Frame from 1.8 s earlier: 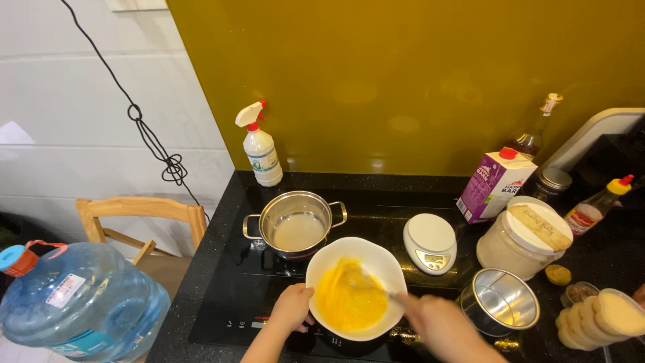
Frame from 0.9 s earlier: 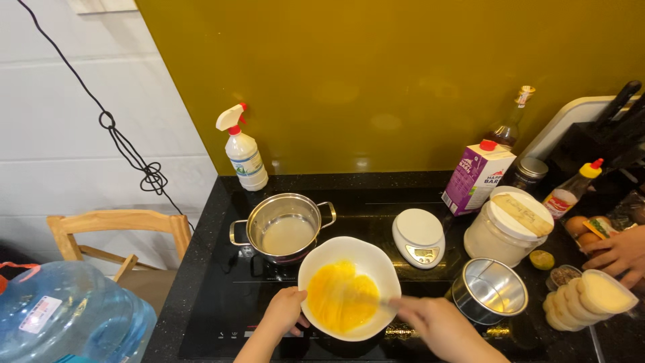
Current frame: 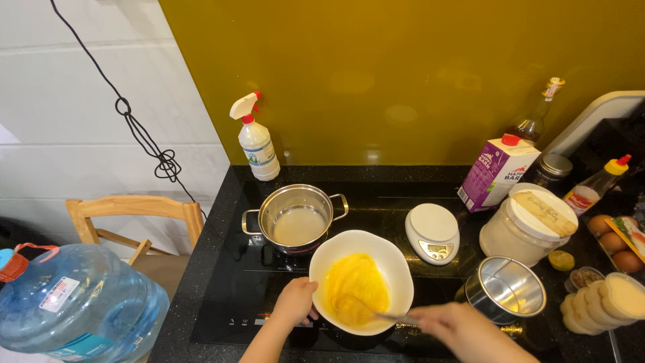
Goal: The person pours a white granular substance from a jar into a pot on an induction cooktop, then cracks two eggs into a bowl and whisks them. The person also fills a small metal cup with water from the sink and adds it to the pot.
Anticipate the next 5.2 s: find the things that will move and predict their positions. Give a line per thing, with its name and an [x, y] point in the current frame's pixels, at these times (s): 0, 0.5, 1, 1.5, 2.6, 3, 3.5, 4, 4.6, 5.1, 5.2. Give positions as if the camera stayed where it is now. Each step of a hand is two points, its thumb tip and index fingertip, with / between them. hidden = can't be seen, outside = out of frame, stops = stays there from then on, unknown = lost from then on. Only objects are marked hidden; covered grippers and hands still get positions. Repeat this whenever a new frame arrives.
metal wire whisk: [385, 316] [397, 299] [384, 304] [388, 283] [388, 298] [398, 296] [402, 298] [392, 301] [384, 298] [391, 296] [385, 294]
left hand: [315, 283]/[320, 293] [316, 275]/[311, 287] [309, 283]/[311, 296] [275, 276]/[280, 294] [305, 295]/[311, 313] [282, 346]/[273, 329] [300, 346]/[285, 326] [305, 352]/[290, 328] [314, 292]/[313, 305] [310, 291]/[315, 306] [310, 288]/[315, 303]
right hand: [412, 325]/[399, 314] [427, 316]/[417, 300] [417, 321]/[404, 304] [398, 294]/[389, 281] [409, 315]/[397, 301] [411, 313]/[400, 297] [416, 314]/[405, 296] [407, 318]/[393, 297] [404, 314]/[391, 301] [411, 295]/[398, 291] [404, 297]/[392, 291]

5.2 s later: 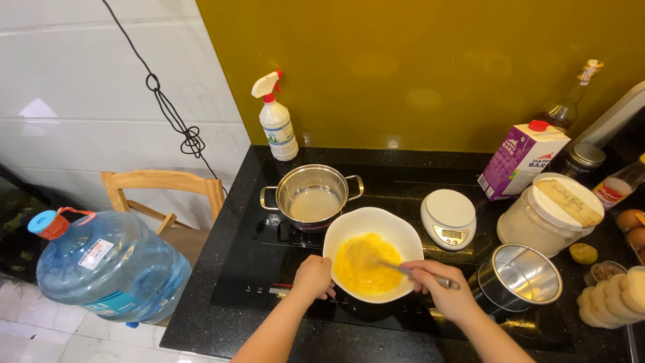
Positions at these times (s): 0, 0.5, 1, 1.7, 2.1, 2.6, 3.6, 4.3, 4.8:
metal wire whisk: [400, 269] [394, 269] [403, 270] [400, 282] [403, 292] [418, 271] [406, 276] [416, 263] [406, 270]
left hand: [327, 260]/[331, 274] [327, 263]/[330, 278] [339, 269]/[344, 271] [336, 271]/[337, 274] [337, 276]/[337, 279] stops
right hand: [419, 273]/[408, 268] [403, 284]/[399, 272] [410, 278]/[409, 269] [408, 284]/[397, 278] [414, 291]/[402, 284] [435, 280]/[425, 269] [425, 276]/[411, 271] [433, 265]/[421, 260] [426, 266]/[410, 267]

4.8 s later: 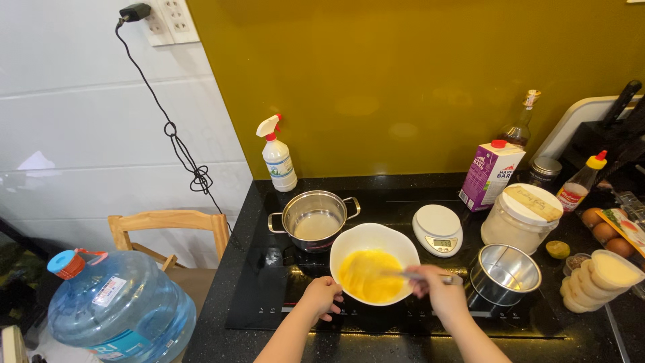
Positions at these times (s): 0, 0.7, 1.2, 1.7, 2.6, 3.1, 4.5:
metal wire whisk: [403, 274] [416, 278] [407, 271] [394, 278] [402, 272] [402, 282] [394, 272]
right hand: [420, 268]/[407, 272] [429, 273]/[419, 274] [418, 266]/[407, 268] [401, 289]/[395, 281] [418, 271]/[404, 268] [416, 284]/[406, 281] [399, 284]/[392, 276]

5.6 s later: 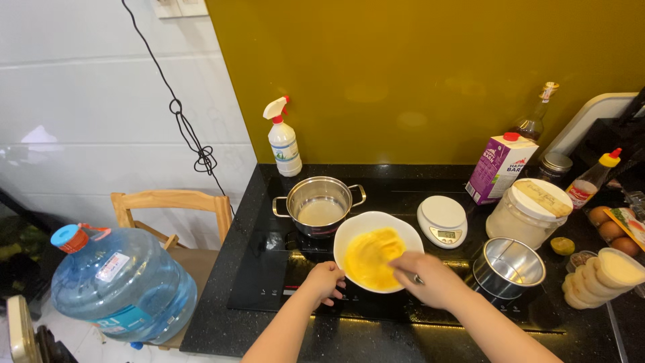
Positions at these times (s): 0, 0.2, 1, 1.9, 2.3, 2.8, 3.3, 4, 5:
metal wire whisk: [394, 264] [394, 263] [405, 260] [397, 257] [408, 263] [416, 262] [410, 272] [393, 273] [399, 281]
right hand: [397, 275]/[392, 266] [397, 273]/[392, 263] [411, 271]/[405, 263] [404, 269]/[397, 259] [410, 272]/[404, 264] [420, 275]/[418, 270] [415, 290]/[408, 274] [400, 286]/[394, 275] [408, 297]/[401, 283]

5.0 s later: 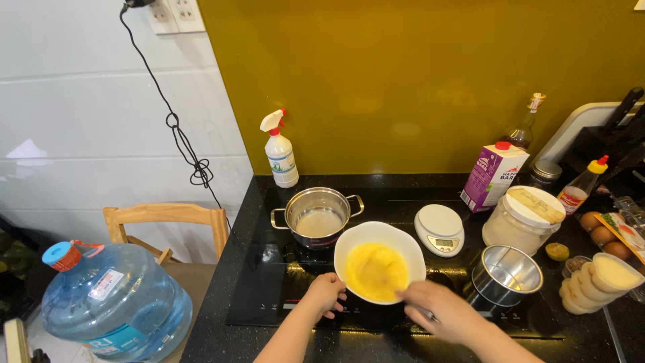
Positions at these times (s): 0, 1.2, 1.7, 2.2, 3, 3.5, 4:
metal wire whisk: [398, 293] [398, 291] [411, 280] [405, 280] [400, 278] [392, 266] [393, 276]
right hand: [408, 310]/[400, 295] [409, 298]/[399, 292] [418, 293]/[413, 284] [410, 294]/[403, 282] [406, 280]/[397, 278] [399, 276]/[393, 267] [402, 274]/[391, 274]

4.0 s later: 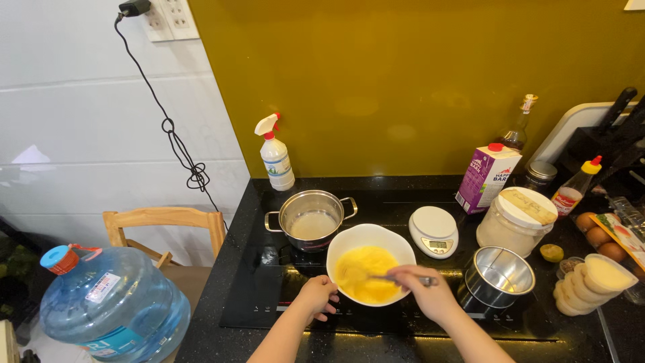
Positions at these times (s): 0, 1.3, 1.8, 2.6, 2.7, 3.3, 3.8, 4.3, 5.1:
metal wire whisk: [388, 277] [386, 261] [396, 280] [399, 271] [392, 289] [396, 269] [385, 275] [392, 261] [386, 275]
right hand: [397, 275]/[386, 275] [393, 266]/[388, 260] [404, 285]/[395, 281] [404, 277]/[400, 275] [394, 292]/[391, 291] [403, 273]/[398, 267] [393, 270]/[383, 273] [403, 263]/[396, 260] [396, 274]/[390, 273]

